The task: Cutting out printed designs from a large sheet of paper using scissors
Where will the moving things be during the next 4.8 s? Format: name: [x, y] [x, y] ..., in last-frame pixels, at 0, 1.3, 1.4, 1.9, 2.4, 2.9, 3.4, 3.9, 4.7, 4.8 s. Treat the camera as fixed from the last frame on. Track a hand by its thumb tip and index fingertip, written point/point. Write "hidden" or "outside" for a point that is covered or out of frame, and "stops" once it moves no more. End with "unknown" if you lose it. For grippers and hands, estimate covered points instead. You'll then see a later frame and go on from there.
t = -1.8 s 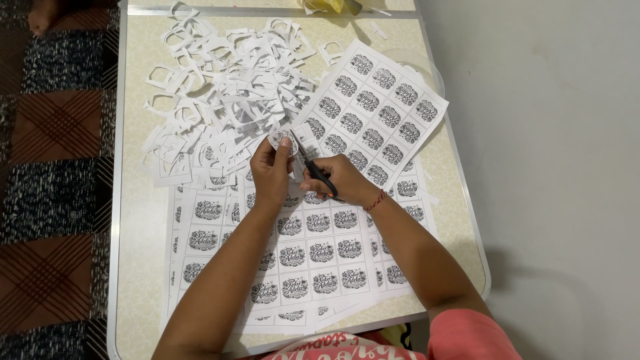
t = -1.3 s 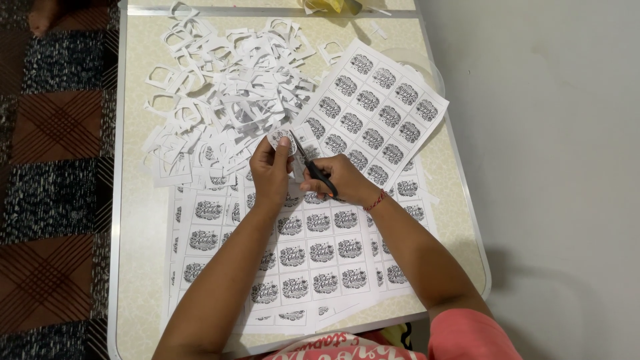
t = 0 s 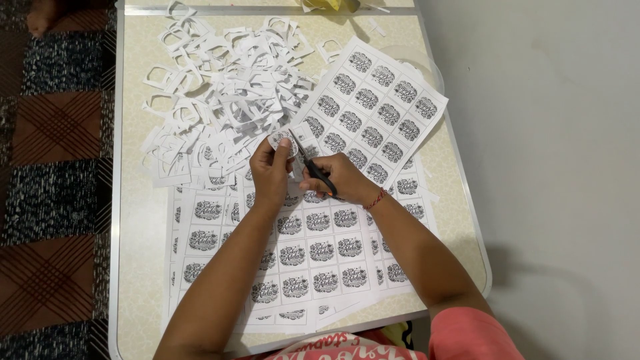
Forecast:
small rounded printed paper cutout: [282, 141] [282, 142] [284, 143] [292, 149] [294, 153] stops
left hand: [285, 139]/[290, 153] [285, 139]/[287, 150] [285, 139]/[288, 151] [296, 143]/[299, 156] [293, 149]/[298, 159] [294, 147]/[295, 163] [295, 148]/[297, 163] [294, 147]/[297, 163] [298, 148]/[301, 161] [300, 148]/[302, 162]
right hand: [298, 187]/[305, 184] [296, 188]/[300, 173] [297, 190]/[303, 181] [299, 185]/[309, 179] [291, 190]/[298, 173] [296, 194]/[296, 171] [300, 189]/[298, 177] [304, 188]/[303, 180] stops

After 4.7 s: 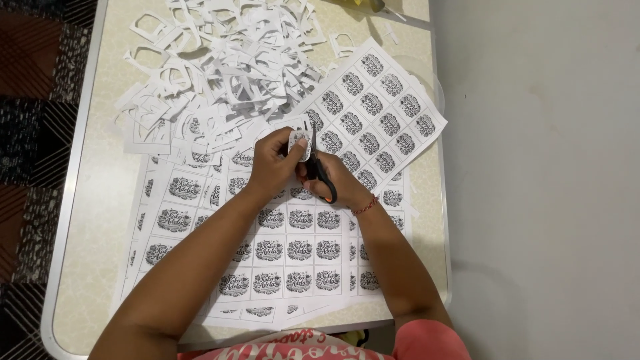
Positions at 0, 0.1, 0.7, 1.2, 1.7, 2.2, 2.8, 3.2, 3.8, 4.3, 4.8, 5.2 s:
small rounded printed paper cutout: [299, 144] [300, 144] [301, 145] [299, 144] [295, 140] [293, 139] [290, 136] [288, 134] [286, 132] [286, 132] [291, 134] [291, 133]
left hand: [303, 140]/[303, 155] [304, 141]/[304, 156] [309, 141]/[307, 159] [302, 138]/[300, 154] [298, 135]/[296, 149] [298, 134]/[298, 146] [296, 132]/[297, 139] [294, 130]/[296, 134] [292, 128]/[294, 132] [292, 126]/[295, 133] [298, 131]/[299, 136] [295, 131]/[297, 135]

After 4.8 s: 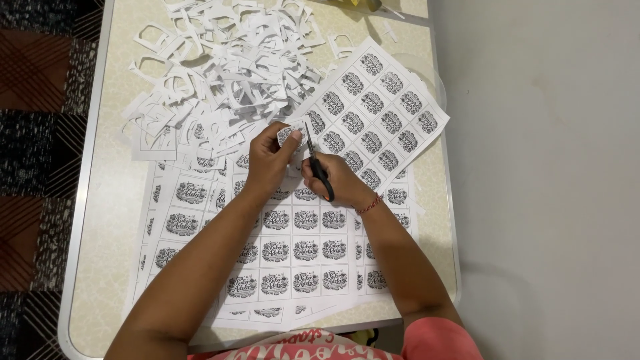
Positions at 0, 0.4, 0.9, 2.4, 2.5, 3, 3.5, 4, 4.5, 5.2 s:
left hand: [297, 133]/[298, 138] [294, 132]/[296, 137] [293, 131]/[295, 137] [294, 131]/[291, 145] [298, 134]/[295, 147] [300, 137]/[298, 150] [297, 137]/[295, 152] [298, 136]/[294, 150] [295, 136]/[296, 150] [276, 132]/[294, 138]

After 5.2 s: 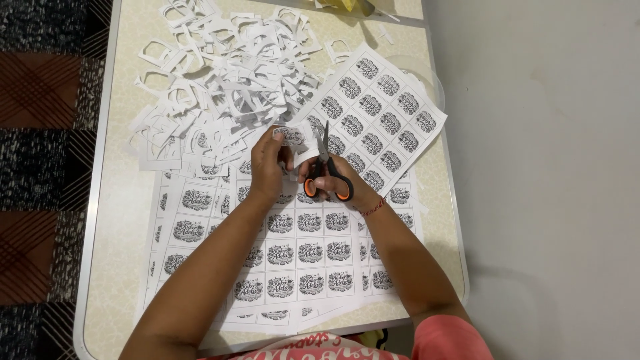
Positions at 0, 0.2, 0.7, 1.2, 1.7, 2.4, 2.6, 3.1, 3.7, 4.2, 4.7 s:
black scissors with orange-lined handles: [325, 165] [327, 163] [350, 145] [351, 148] [484, 48] [408, 102] [356, 128] [350, 135] [346, 149] [333, 157] [337, 153]
small rounded printed paper cutout: [290, 136] [294, 136] [268, 130] [326, 160] [446, 58] hidden hidden hidden hidden hidden hidden
white paper border offcut: [303, 155] [307, 149] [289, 164] hidden hidden hidden hidden hidden hidden hidden hidden
small square printed paper label: hidden hidden [307, 159] [307, 159] [307, 159] [307, 159] [307, 159] [305, 161] [291, 154] stops
left hand: [277, 137]/[295, 142] [282, 139]/[299, 144] [258, 130]/[275, 138] [321, 153]/[320, 175] [315, 146]/[317, 143] [281, 156]/[284, 145] [296, 161]/[291, 142] [299, 168]/[295, 152] [296, 165]/[287, 149] [291, 163]/[285, 155] [297, 162]/[291, 151]
right hand: [313, 182]/[302, 172] [315, 182]/[305, 163] [327, 163]/[327, 139] [325, 158]/[330, 135] [474, 59]/[473, 47] [371, 109]/[386, 95] [327, 132]/[339, 112] [322, 141]/[332, 127] [315, 149]/[331, 132] [305, 163]/[316, 148] [310, 156]/[321, 146]

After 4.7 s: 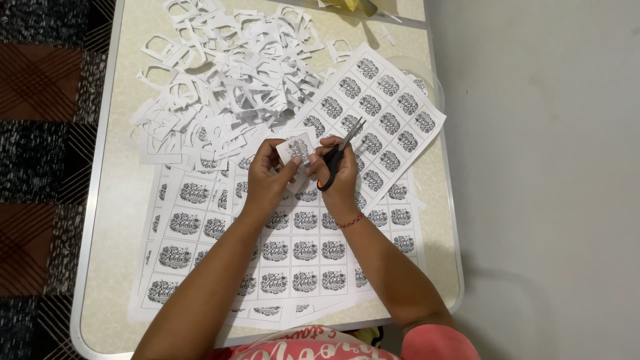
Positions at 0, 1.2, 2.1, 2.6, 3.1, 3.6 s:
left hand: [298, 160]/[293, 149] [293, 158]/[288, 154] [297, 156]/[300, 158] [297, 155]/[296, 158] [290, 150]/[293, 159] [293, 150]/[294, 159]

